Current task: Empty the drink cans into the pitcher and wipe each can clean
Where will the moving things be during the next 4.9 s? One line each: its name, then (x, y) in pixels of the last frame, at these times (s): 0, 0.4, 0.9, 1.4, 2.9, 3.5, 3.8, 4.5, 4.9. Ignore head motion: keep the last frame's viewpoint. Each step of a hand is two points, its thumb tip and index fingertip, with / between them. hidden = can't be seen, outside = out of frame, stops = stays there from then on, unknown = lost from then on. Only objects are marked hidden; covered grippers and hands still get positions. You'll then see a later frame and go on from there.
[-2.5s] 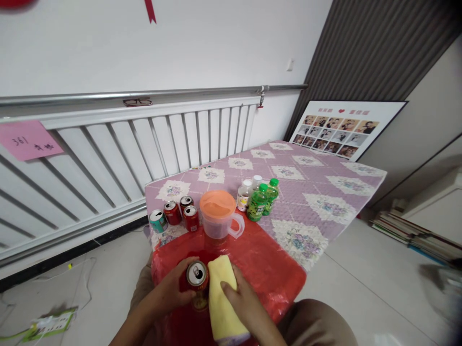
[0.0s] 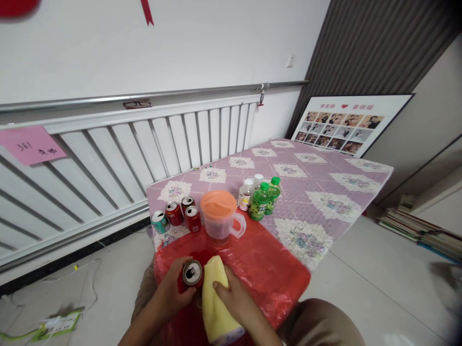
folded yellow cloth: (218, 301) (224, 290) (217, 301) (222, 288) (214, 304) (214, 295) (217, 305) (215, 303) (218, 290)
left hand: (188, 287)/(193, 260) (191, 290)/(190, 254) (190, 285)/(191, 258) (191, 286)/(187, 255) (183, 288)/(191, 255) (187, 282)/(186, 256) (181, 286)/(190, 252) (182, 284)/(188, 251) (189, 283)/(184, 251)
right hand: (216, 282)/(213, 265) (224, 271)/(224, 255) (215, 283)/(212, 264) (223, 268)/(224, 251) (213, 283)/(209, 272) (213, 273)/(208, 263) (215, 285)/(210, 276) (213, 284)/(209, 272) (218, 270)/(215, 257)

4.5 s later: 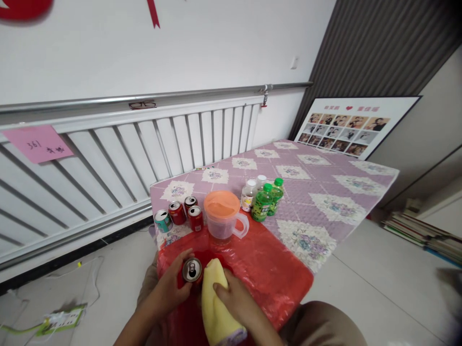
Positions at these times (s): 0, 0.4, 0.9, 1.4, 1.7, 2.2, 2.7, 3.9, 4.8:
folded yellow cloth: (218, 303) (221, 290) (218, 304) (218, 288) (218, 302) (218, 286) (218, 306) (215, 298) (217, 306)
right hand: (216, 284)/(212, 272) (221, 270)/(218, 256) (216, 288)/(211, 274) (218, 269)/(216, 254) (215, 283)/(210, 269) (218, 268)/(216, 251) (216, 290)/(210, 278) (212, 278)/(209, 263) (216, 288)/(215, 269)

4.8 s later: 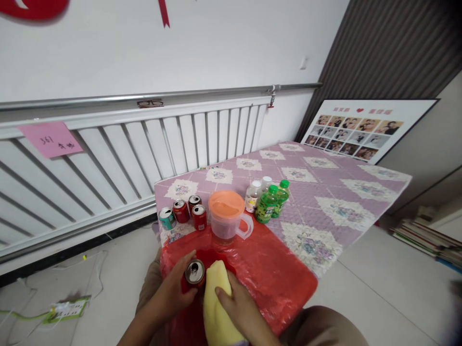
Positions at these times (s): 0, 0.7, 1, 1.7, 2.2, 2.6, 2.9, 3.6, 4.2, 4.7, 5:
left hand: (189, 288)/(194, 252) (186, 288)/(193, 253) (196, 287)/(195, 253) (197, 290)/(198, 250) (191, 292)/(198, 252) (201, 289)/(198, 255) (192, 293)/(199, 255) (194, 289)/(193, 253) (198, 287)/(192, 255) (196, 289)/(192, 254) (193, 291)/(191, 252)

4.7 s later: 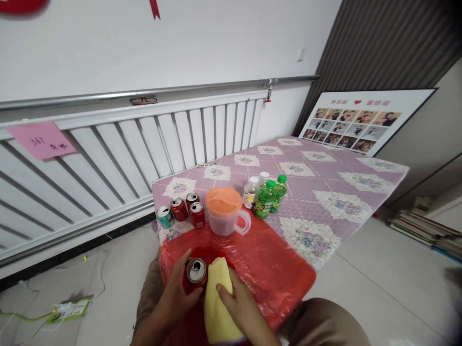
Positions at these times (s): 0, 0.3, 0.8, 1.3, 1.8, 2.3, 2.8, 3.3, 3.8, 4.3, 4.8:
folded yellow cloth: (220, 302) (220, 302) (220, 302) (219, 304) (217, 297) (218, 293) (217, 296) (215, 300) (215, 300) (215, 293) (217, 292)
left hand: (195, 286)/(190, 251) (192, 288)/(189, 250) (196, 283)/(190, 253) (195, 284)/(194, 256) (190, 287)/(196, 256) (193, 288)/(190, 255) (189, 285)/(192, 256) (188, 282)/(194, 254) (185, 284)/(194, 254) (190, 278)/(188, 257) (189, 278)/(188, 251)
right hand: (219, 285)/(219, 264) (220, 285)/(218, 264) (219, 286)/(218, 264) (218, 288)/(218, 265) (218, 279)/(217, 260) (221, 274)/(224, 250) (218, 275)/(215, 259) (215, 278)/(212, 268) (214, 279)/(212, 270) (216, 269)/(214, 256) (218, 269)/(215, 257)

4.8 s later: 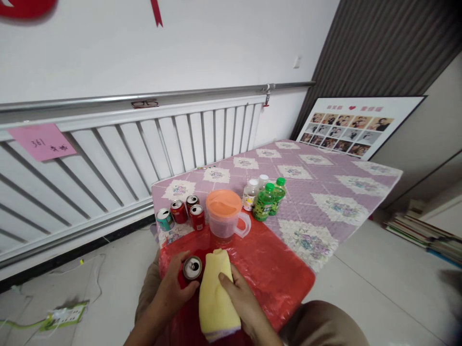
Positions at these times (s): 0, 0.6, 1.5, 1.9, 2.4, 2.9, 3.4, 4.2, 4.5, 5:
right hand: (219, 271)/(216, 260) (215, 278)/(212, 270) (215, 273)/(213, 262) (214, 284)/(211, 274) (214, 280)/(210, 269) (214, 275)/(212, 261) (215, 282)/(212, 270) (215, 280)/(212, 264) stops

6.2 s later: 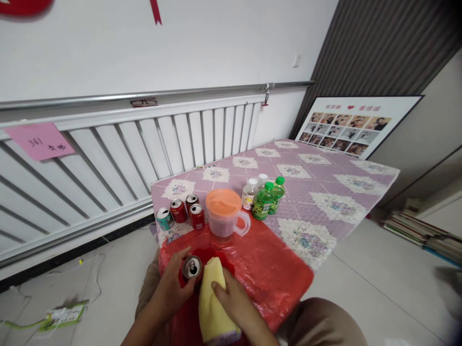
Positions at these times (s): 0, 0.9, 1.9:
right hand: (214, 282)/(210, 266) (215, 277)/(212, 263) (215, 272)/(213, 258)

